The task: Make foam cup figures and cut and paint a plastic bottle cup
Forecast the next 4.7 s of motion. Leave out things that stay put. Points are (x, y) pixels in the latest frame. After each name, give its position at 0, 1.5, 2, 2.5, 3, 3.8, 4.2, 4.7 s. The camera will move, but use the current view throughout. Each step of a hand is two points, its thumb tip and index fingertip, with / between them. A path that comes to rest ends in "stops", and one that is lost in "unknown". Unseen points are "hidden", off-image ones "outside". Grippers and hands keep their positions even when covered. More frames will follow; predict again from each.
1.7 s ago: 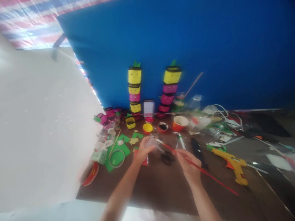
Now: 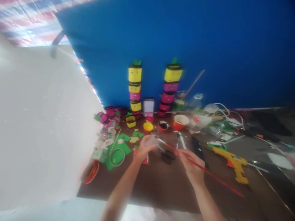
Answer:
long red paintbrush: (200, 167) (198, 166) (203, 170) (200, 169) (197, 166) (195, 165) (197, 166) (205, 171)

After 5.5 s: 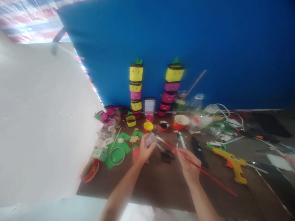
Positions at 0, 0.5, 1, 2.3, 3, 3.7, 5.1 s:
long red paintbrush: (196, 165) (197, 165) (198, 167) (199, 166) (198, 166) (210, 170) (193, 159)
left hand: (155, 143)/(150, 135) (154, 142)/(149, 134) (155, 143)/(149, 134) (156, 144)/(149, 134) (152, 142)/(149, 135) (143, 136)/(150, 136) (142, 135)/(149, 136)
right hand: (177, 151)/(175, 150) (178, 152)/(176, 150) (178, 152)/(176, 151) (179, 151)/(177, 150) (179, 152)/(177, 150) (191, 154)/(187, 152) (178, 148)/(176, 148)

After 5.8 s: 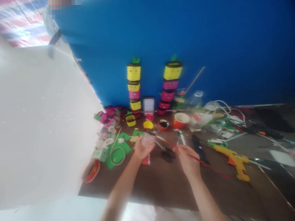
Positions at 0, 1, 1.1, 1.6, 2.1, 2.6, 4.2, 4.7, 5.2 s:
long red paintbrush: (193, 157) (191, 153) (190, 153) (190, 153) (187, 151) (188, 152) (187, 153) (202, 162) (201, 137)
right hand: (178, 147)/(177, 147) (182, 146)/(180, 146) (180, 145)/(179, 146) (178, 144)/(177, 144) (178, 144)/(177, 145) (178, 144)/(178, 145) (176, 147)/(176, 146) (187, 151)/(187, 150) (181, 130)/(180, 130)

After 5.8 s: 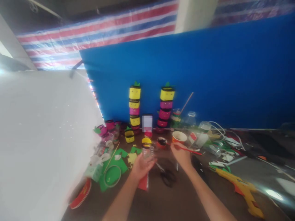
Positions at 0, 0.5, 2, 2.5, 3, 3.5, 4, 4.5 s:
long red paintbrush: (185, 148) (192, 150) (187, 170) stops
left hand: (142, 152)/(148, 150) (148, 154)/(147, 149) (148, 156)/(146, 152) (148, 156)/(146, 152) (148, 157)/(145, 152) (147, 156)/(146, 152) (147, 156)/(146, 152) (145, 154)/(146, 151)
right hand: (172, 144)/(170, 146) (174, 144)/(174, 145) (173, 161)/(173, 162) (176, 161)/(176, 162) (172, 162)/(172, 162) (173, 161)/(173, 162) (173, 161)/(173, 162) (175, 160)/(175, 161)

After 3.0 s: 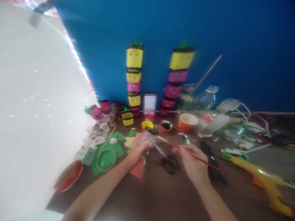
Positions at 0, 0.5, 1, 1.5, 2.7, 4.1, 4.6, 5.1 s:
long red paintbrush: (200, 159) (200, 159) (200, 159) (204, 159) (199, 157) (198, 158) (199, 154) (196, 153)
left hand: (148, 141)/(146, 135) (148, 140)/(146, 136) (147, 140)/(146, 135) (145, 138)/(147, 134) (143, 137)/(148, 135) (142, 136)/(149, 138) stops
right hand: (179, 148)/(179, 147) (181, 147)/(180, 148) (180, 147)/(180, 147) (185, 146)/(184, 147) (183, 147)/(182, 147) (181, 147)/(181, 147) (186, 145)/(183, 145) (184, 144)/(179, 145)

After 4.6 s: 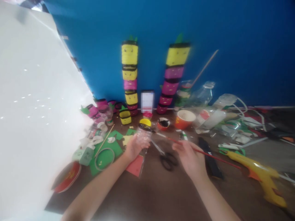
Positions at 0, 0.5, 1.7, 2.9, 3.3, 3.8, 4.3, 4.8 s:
clear cut plastic bottle cup: (144, 135) (144, 135) (144, 136) (143, 135) (142, 135) (142, 134) (145, 135) (150, 138)
long red paintbrush: (196, 150) (193, 149) (192, 152) (193, 152) (193, 151) (193, 152) (200, 151) (214, 173)
left hand: (137, 133)/(146, 134) (138, 134)/(146, 134) (139, 134)/(147, 136) (136, 132)/(148, 135) (134, 131)/(145, 134) (134, 131)/(145, 136) (135, 133)/(144, 134) (145, 139)/(147, 133)
right hand: (183, 141)/(180, 142) (181, 140)/(176, 142) (177, 144)/(177, 142) (178, 143)/(178, 142) (176, 142)/(177, 141) (178, 143)/(178, 142) (186, 140)/(185, 139) (180, 148)/(181, 148)

